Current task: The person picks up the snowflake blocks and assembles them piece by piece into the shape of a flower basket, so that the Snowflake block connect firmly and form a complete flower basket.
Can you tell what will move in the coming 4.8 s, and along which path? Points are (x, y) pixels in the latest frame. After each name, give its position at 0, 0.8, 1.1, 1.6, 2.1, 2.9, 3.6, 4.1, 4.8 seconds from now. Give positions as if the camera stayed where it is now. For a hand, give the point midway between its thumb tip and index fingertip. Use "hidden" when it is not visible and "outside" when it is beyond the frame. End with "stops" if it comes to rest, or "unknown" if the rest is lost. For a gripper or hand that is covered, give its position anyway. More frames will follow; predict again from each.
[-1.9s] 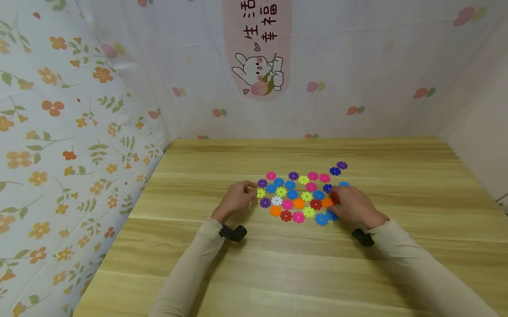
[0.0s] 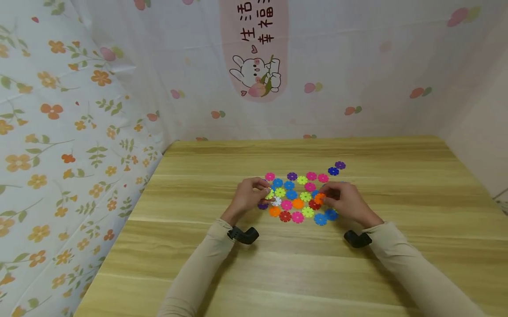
yellow snowflake block: (270, 195) (293, 196) (296, 196) (297, 197) (298, 202) (292, 198) (291, 201) (292, 201) (297, 199)
orange snowflake block: (320, 199) (310, 193) (307, 193) (304, 194) (302, 197) (295, 189) (293, 191) (295, 192) (298, 191)
yellow snowflake block: (308, 212) (308, 212) (308, 212) (308, 212) (308, 212) (308, 212) (310, 213) (307, 198) (304, 197)
left hand: (272, 190) (297, 192) (299, 192) (301, 192) (301, 196) (294, 195) (294, 198) (295, 196) (298, 196)
right hand: (324, 198) (314, 192) (310, 191) (307, 193) (307, 197) (311, 212) (312, 213) (310, 200) (307, 196)

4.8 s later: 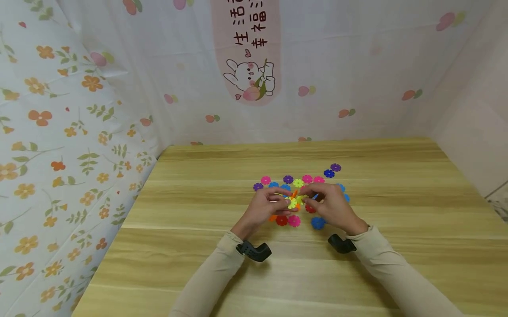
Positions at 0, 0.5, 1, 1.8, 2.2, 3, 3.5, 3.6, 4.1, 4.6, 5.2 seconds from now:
yellow snowflake block: (293, 203) (295, 207) (289, 210) (284, 205) stops
orange snowflake block: (294, 195) (295, 198) (289, 200) (282, 195) stops
yellow snowflake block: (300, 200) (299, 203) (296, 205) (289, 198) stops
right hand: (303, 199) (302, 202) (301, 202) (310, 209) (311, 208) (317, 209) (317, 209) (317, 209) (315, 211) (315, 213) (316, 206)

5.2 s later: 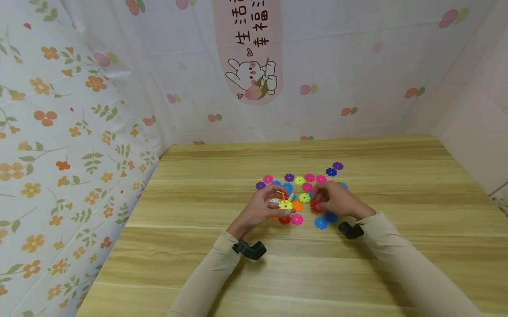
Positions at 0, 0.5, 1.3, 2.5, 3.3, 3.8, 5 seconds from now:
yellow snowflake block: (286, 205) (289, 204) (292, 206) (287, 210) (293, 214) stops
orange snowflake block: (283, 196) (285, 195) (288, 197) (277, 205) (283, 209) (284, 209) (280, 214)
yellow snowflake block: (291, 198) (293, 196) (296, 197) (285, 202) (290, 207) (291, 209) (283, 207)
red snowflake block: (316, 206) (302, 202) (299, 203) (292, 201) (297, 205) hidden hidden
blue snowflake block: (321, 223) (321, 223) (321, 223) (321, 221) (305, 211) (301, 212) (295, 202)
left hand: (292, 203) (294, 202) (300, 203) (301, 206) (308, 212) (309, 212) (305, 209)
right hand: (318, 205) (306, 202) (302, 205) (320, 224) (308, 210) (303, 213) (331, 217)

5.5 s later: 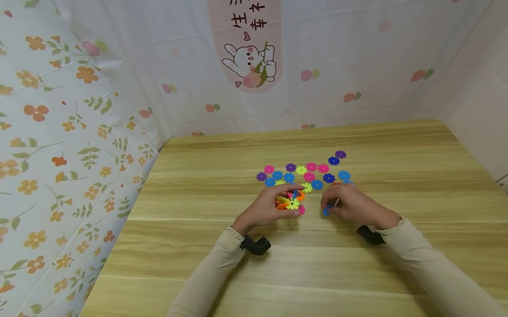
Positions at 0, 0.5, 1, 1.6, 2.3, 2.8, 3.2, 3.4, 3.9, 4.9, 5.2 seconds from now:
orange snowflake block: (282, 207) (287, 208) (291, 209) (279, 211) (280, 208) (285, 208) (287, 208) (290, 207) (294, 206) stops
blue snowflake block: (296, 195) (300, 196) (296, 198) (291, 200) (288, 195) (290, 195) (294, 195) (295, 195) (299, 193) (289, 194) (285, 196)
blue snowflake block: (327, 210) (309, 203) (304, 201) (296, 204) (294, 196) (297, 195) (300, 194) (303, 193) (306, 192) (295, 193) (292, 193)
yellow snowflake block: hidden hidden hidden (343, 199) (340, 196) (338, 200) (321, 200) (312, 199) (310, 199) (303, 197) (298, 195)
left hand: (305, 201) (310, 203) (313, 207) (302, 208) (304, 202) (304, 202) (309, 201) (311, 199) (315, 197) (307, 205) (308, 205)
right hand: (327, 211) (312, 203) (309, 206) (348, 194) (343, 200) (338, 203) (324, 198) (315, 200) (314, 199) (330, 188) (349, 187)

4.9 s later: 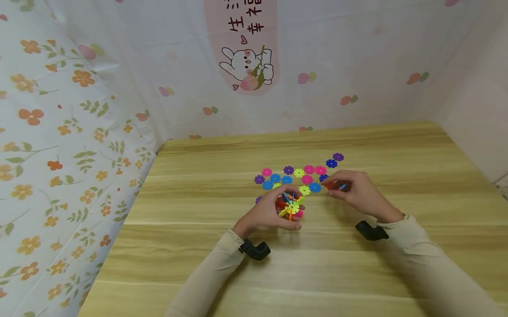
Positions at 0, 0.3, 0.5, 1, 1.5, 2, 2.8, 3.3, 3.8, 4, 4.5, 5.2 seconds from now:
orange snowflake block: (291, 216) (290, 214) (292, 215) (290, 214) (295, 214) (298, 215) (290, 215) (296, 215) (299, 210) (299, 209) (300, 210) (298, 205)
yellow snowflake block: (300, 201) (295, 199) (298, 198) (297, 197) (299, 196) (302, 197) (293, 198) (294, 199) (295, 194) (293, 193) (296, 193) (292, 193)
blue snowflake block: (343, 187) (347, 186) (348, 183) (348, 191) (314, 200) (305, 205) (300, 204) (301, 202) (303, 197) (302, 196) (304, 195) hidden
blue snowflake block: (341, 178) (341, 178) (341, 178) (341, 178) (341, 178) (341, 178) (340, 175) (342, 185) (324, 198) (312, 202) (306, 202) (300, 196)
left hand: (304, 210) (306, 209) (308, 210) (306, 208) (311, 207) (314, 208) (303, 208) (303, 209) (306, 203) (306, 202) (310, 203) (306, 197)
right hand: (328, 191) (346, 190) (348, 186) (347, 195) (318, 199) (309, 204) (342, 179) (345, 183) (329, 197) (317, 203) (309, 207) (309, 205)

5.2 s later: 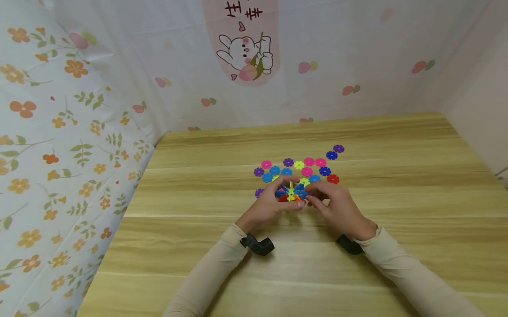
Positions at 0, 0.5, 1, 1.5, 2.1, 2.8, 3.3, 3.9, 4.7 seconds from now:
yellow snowflake block: (291, 196) (288, 205) (293, 203) (292, 201) (296, 204) (293, 211) (290, 201) (291, 197) (299, 195)
red snowflake block: (283, 198) (280, 208) (286, 207) (285, 205) (289, 208) (286, 213) (287, 208) (285, 205) (294, 204)
blue snowflake block: (280, 193) (276, 203) (279, 205) (278, 203) (282, 206) (280, 206) (278, 206) (278, 205) (286, 203)
red snowflake block: (333, 179) (333, 179) (332, 178) (322, 180) (307, 184) (304, 195) (285, 183) (287, 181) (292, 173)
blue snowflake block: (314, 180) (314, 180) (314, 180) (314, 180) (314, 180) (314, 180) (314, 178) (309, 181) (302, 182)
left hand: (305, 191) (289, 193) (299, 189) (298, 185) (301, 185) (301, 196) (293, 192) (292, 185) (299, 182)
right hand: (308, 198) (330, 189) (336, 179) (325, 181) (310, 184) (314, 183) (320, 182) (313, 180) (305, 180)

